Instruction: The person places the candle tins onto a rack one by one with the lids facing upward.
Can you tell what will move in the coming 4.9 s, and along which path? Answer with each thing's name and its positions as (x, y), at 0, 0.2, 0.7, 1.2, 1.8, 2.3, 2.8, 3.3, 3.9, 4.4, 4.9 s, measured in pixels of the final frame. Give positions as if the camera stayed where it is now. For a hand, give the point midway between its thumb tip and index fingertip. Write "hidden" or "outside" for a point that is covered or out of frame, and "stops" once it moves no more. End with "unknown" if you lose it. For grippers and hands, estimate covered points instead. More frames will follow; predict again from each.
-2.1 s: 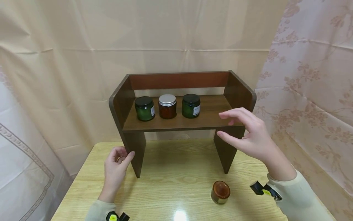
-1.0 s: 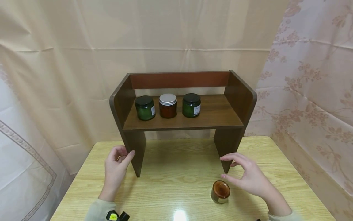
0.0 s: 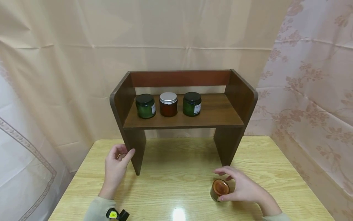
right hand: (217, 185) (218, 186) (220, 187) (219, 190) stops

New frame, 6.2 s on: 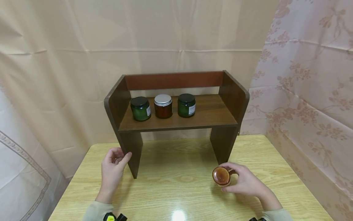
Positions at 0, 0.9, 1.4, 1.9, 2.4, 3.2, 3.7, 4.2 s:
amber candle jar with silver lid: (222, 177) (223, 171) (226, 168) (225, 165) (225, 162) (224, 161) stops
right hand: (220, 179) (223, 173) (226, 171) (225, 168) (226, 165) (224, 163) (223, 161) (223, 160)

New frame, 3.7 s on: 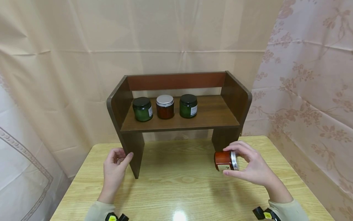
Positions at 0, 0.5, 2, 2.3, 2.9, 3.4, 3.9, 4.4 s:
amber candle jar with silver lid: (226, 161) (226, 160) (230, 153) (232, 148) (226, 131) (219, 116) (215, 104) (212, 103)
right hand: (225, 162) (225, 161) (228, 152) (229, 147) (223, 130) (216, 115) (212, 102) (208, 99)

